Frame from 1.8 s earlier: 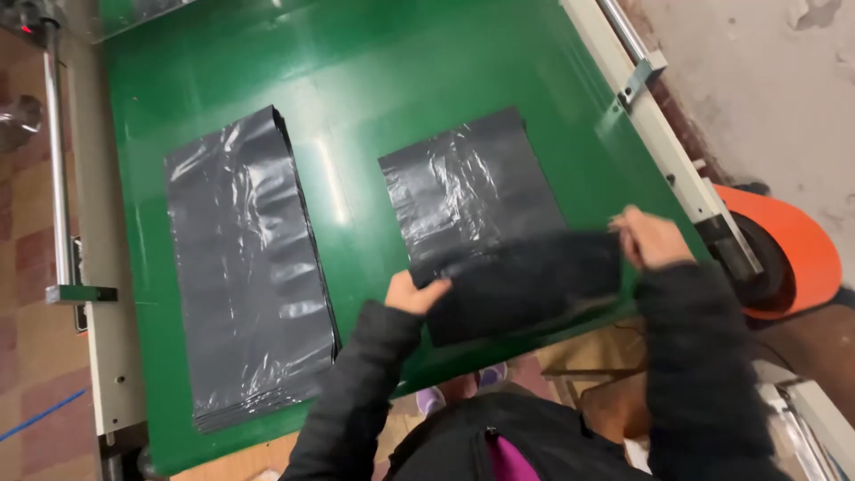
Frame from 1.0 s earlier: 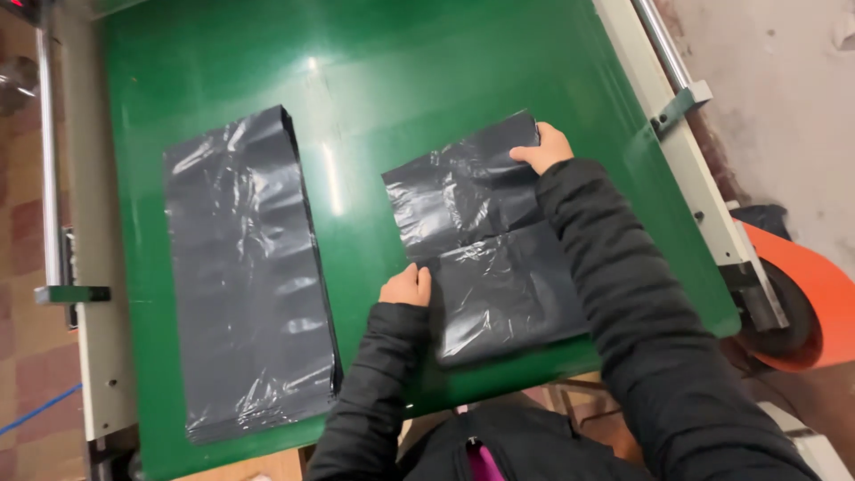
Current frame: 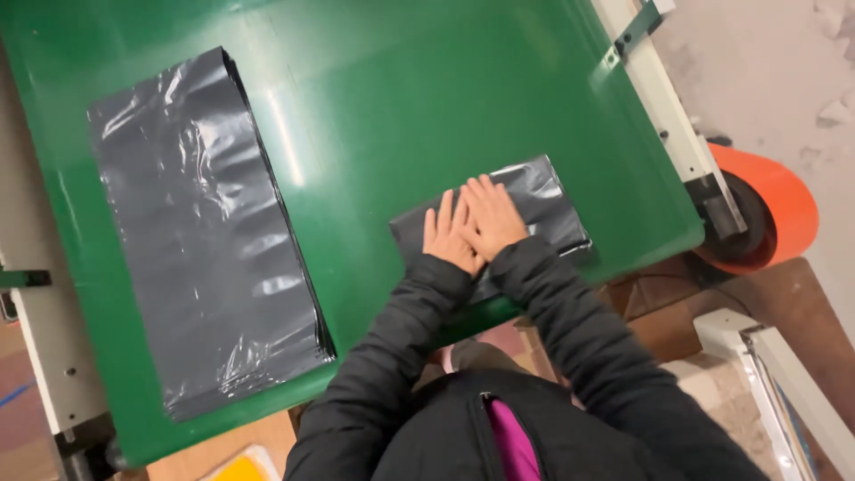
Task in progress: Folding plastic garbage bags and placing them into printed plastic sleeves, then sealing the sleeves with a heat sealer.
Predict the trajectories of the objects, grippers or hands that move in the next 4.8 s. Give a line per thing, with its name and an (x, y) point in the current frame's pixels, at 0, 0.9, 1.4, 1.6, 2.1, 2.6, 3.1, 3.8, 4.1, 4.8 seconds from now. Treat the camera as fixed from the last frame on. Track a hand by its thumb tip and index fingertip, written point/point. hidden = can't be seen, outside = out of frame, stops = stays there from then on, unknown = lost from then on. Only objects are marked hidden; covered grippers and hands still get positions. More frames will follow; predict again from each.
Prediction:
black garbage bag bundle: (492, 224) (505, 259) (507, 229) stops
black garbage bag bundle: (207, 234) (207, 234) (206, 253) (206, 247) (207, 252) (269, 258) (298, 227) (303, 260) (294, 267) (305, 267)
left hand: (488, 241)/(473, 198) (463, 267)/(463, 266) (255, 314)/(224, 306) (248, 363)/(199, 349) (252, 417)/(205, 392) (192, 338)/(185, 330) (195, 275)/(193, 277) (206, 285)/(199, 282) (178, 274)/(166, 262) (273, 349)/(269, 345)
right hand: (459, 230)/(465, 186) (543, 282)/(551, 298) (428, 323)/(429, 308) (334, 331)/(334, 334) (284, 336)/(304, 335) (370, 264)/(396, 292) (253, 128)/(240, 84) (306, 256)/(288, 251) (282, 289)/(275, 258) (276, 353)/(243, 330)

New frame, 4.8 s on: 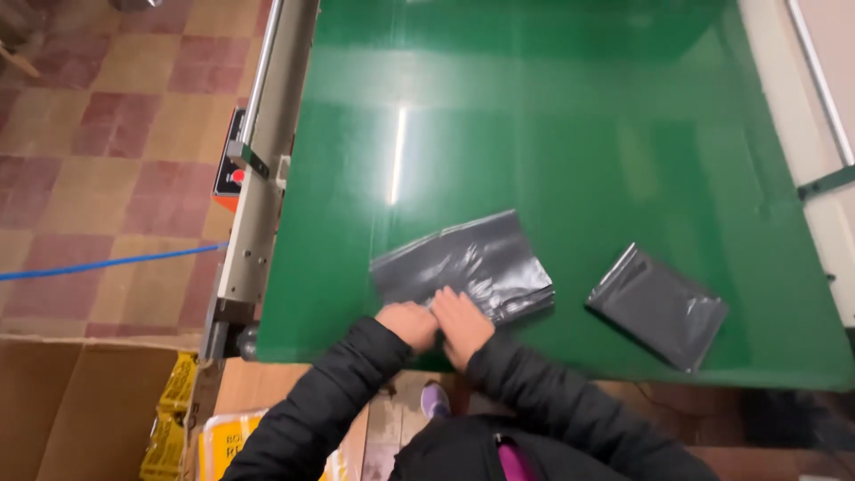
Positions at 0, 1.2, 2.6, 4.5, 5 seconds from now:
black garbage bag bundle: (465, 271) (460, 308) (530, 343) hidden hidden
yellow printed plastic sleeve: (234, 448) (234, 448) (415, 245) (432, 238) (427, 209)
bunch of yellow printed sleeves: hidden hidden (247, 443) (247, 443) (230, 435)
left hand: (431, 330)/(424, 326) (330, 382)/(327, 382) (460, 292)/(455, 285) (365, 424)/(359, 425) (262, 438)/(224, 471)
right hand: (450, 336)/(434, 302) (486, 294)/(487, 279) (562, 340)/(554, 318) unknown

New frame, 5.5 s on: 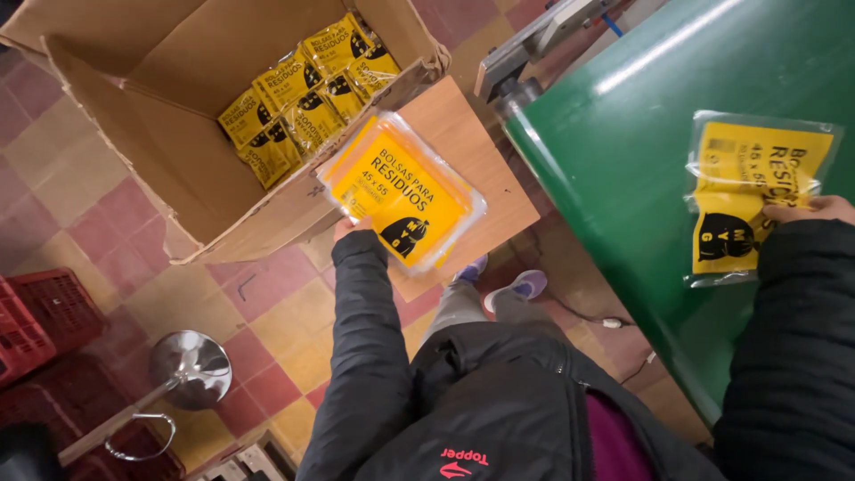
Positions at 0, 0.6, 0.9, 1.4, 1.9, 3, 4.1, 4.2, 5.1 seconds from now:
black garbage bag bundle: hidden (704, 275) (704, 275) (704, 275) hidden hidden (687, 408) (687, 414) (739, 430)
yellow printed plastic sleeve: (755, 196) (438, 195) (374, 222) (381, 226) (356, 286) outside hidden hidden hidden
bunch of yellow printed sleeves: (398, 195) (357, 216) (345, 236) (359, 234) (337, 323) outside hidden hidden hidden
yellow printed plastic sleeve: hidden hidden hidden hidden (433, 232) (433, 232) (301, 209) (298, 220) (652, 195)
left hand: (368, 213)/(361, 213) (339, 235)/(334, 229) (323, 242)/(332, 236) (355, 244)/(343, 236) (342, 347)/(330, 337) outside (354, 248)/(344, 235) (354, 246)/(345, 238) (630, 266)/(631, 259)
right hand: (767, 208)/(785, 200) (463, 207)/(452, 178) (399, 203)/(399, 185) (401, 204)/(407, 179) (388, 294)/(368, 276) (427, 354)/(427, 350) (660, 411)/(686, 422) (676, 404)/(709, 422) (702, 404)/(715, 383)

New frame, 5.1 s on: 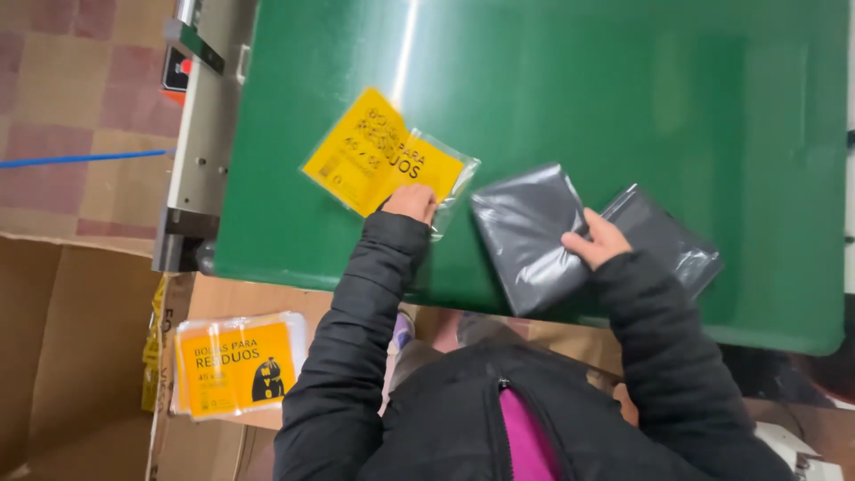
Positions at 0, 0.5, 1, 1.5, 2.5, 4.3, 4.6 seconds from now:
black garbage bag bundle: (532, 238) (473, 266) (472, 268) (485, 278) (436, 275) hidden hidden
yellow printed plastic sleeve: (385, 163) (392, 159) (390, 155) (394, 156) (387, 178) (407, 170) (407, 170)
yellow printed plastic sleeve: (238, 366) (238, 366) (238, 366) (238, 366) (238, 366) (229, 334) (235, 339)
left hand: (434, 206)/(430, 202) (437, 217)/(424, 203) (429, 204)/(424, 201) (431, 203)/(421, 202) (370, 246)/(367, 240) (274, 338)/(268, 343) (225, 338)/(221, 340)
right hand: (562, 236)/(561, 216) (500, 273)/(506, 254) (497, 277)/(504, 256) (513, 288)/(518, 264) (456, 216)/(459, 224) unknown

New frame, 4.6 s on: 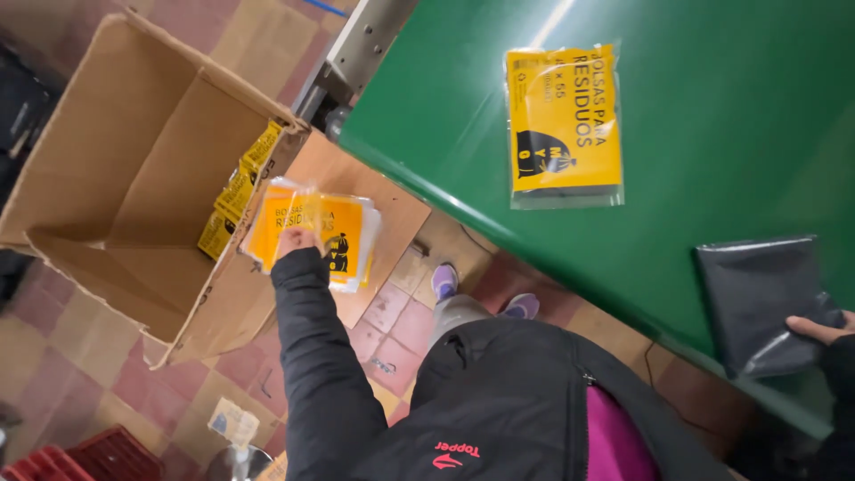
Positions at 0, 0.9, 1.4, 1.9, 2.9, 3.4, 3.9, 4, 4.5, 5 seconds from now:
black garbage bag bundle: (764, 306) (741, 317) (686, 296) (673, 291) hidden hidden hidden hidden hidden hidden
yellow printed plastic sleeve: (565, 126) (565, 126) (565, 126) (565, 126) hidden hidden (696, 47) hidden hidden hidden
yellow printed plastic sleeve: (310, 232) (793, 162) (851, 174) (765, 190) (540, 93) (527, 78) (702, 66) outside outside outside
left hand: (308, 227)/(303, 227) (746, 235)/(744, 230) (753, 247)/(770, 244) (650, 219)/(647, 212) (503, 143)/(503, 139) (539, 133)/(551, 92) (598, 132)/(629, 42) (657, 175)/(726, 62) outside outside
right hand: (784, 320)/(791, 324) (775, 353)/(782, 341) (700, 312)/(716, 294) (742, 268)/(733, 275) (606, 147)/(608, 148) (582, 152)/(590, 156) (715, 103)/(726, 97) (814, 164)/(828, 154) outside outside

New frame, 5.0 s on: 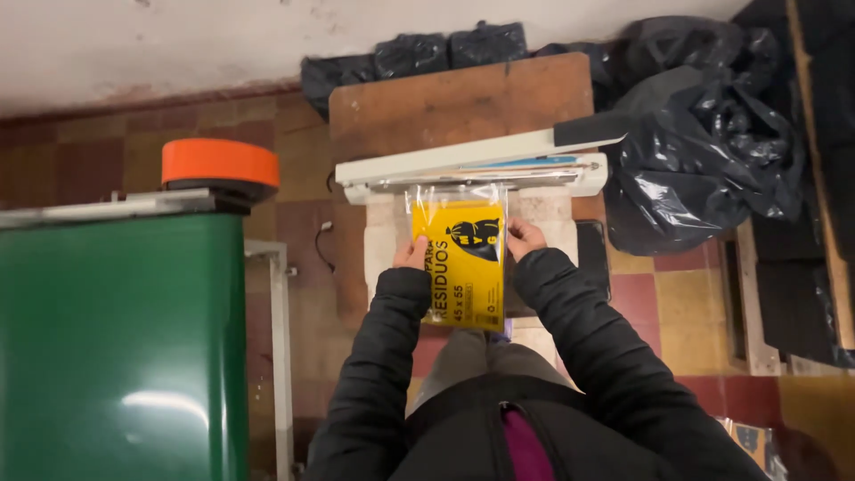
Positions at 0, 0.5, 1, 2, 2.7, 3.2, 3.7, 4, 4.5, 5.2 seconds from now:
yellow printed plastic sleeve: hidden (526, 251) (534, 246) (531, 242) (525, 223) (502, 232) (488, 258) stops
yellow printed plastic sleeve: (460, 261) (454, 253) (451, 243) (449, 227) (444, 231) (412, 234) (412, 234) (399, 238) (394, 238) (423, 229)
white heat sealer arm: (478, 151) (478, 151) (478, 151) (478, 151) (478, 151) (462, 151) (447, 198) (443, 195) (435, 196) (454, 183)
left hand: (424, 240)/(431, 238) (416, 218)/(412, 225) (408, 210)/(403, 220) (490, 240)/(476, 206) (484, 238)/(467, 204) (510, 266)/(499, 224) (504, 290)/(500, 250) (450, 252)/(427, 221) (442, 274)/(407, 244) (427, 282)/(406, 262)
right hand: (501, 229)/(497, 229) (559, 225)/(561, 222) (572, 222)/(572, 218) (559, 232)/(574, 211) (487, 267)/(493, 215) (498, 160)/(507, 143) (510, 201)/(521, 195) (513, 201)/(527, 194) (517, 199)/(530, 192) (535, 190)/(549, 187)

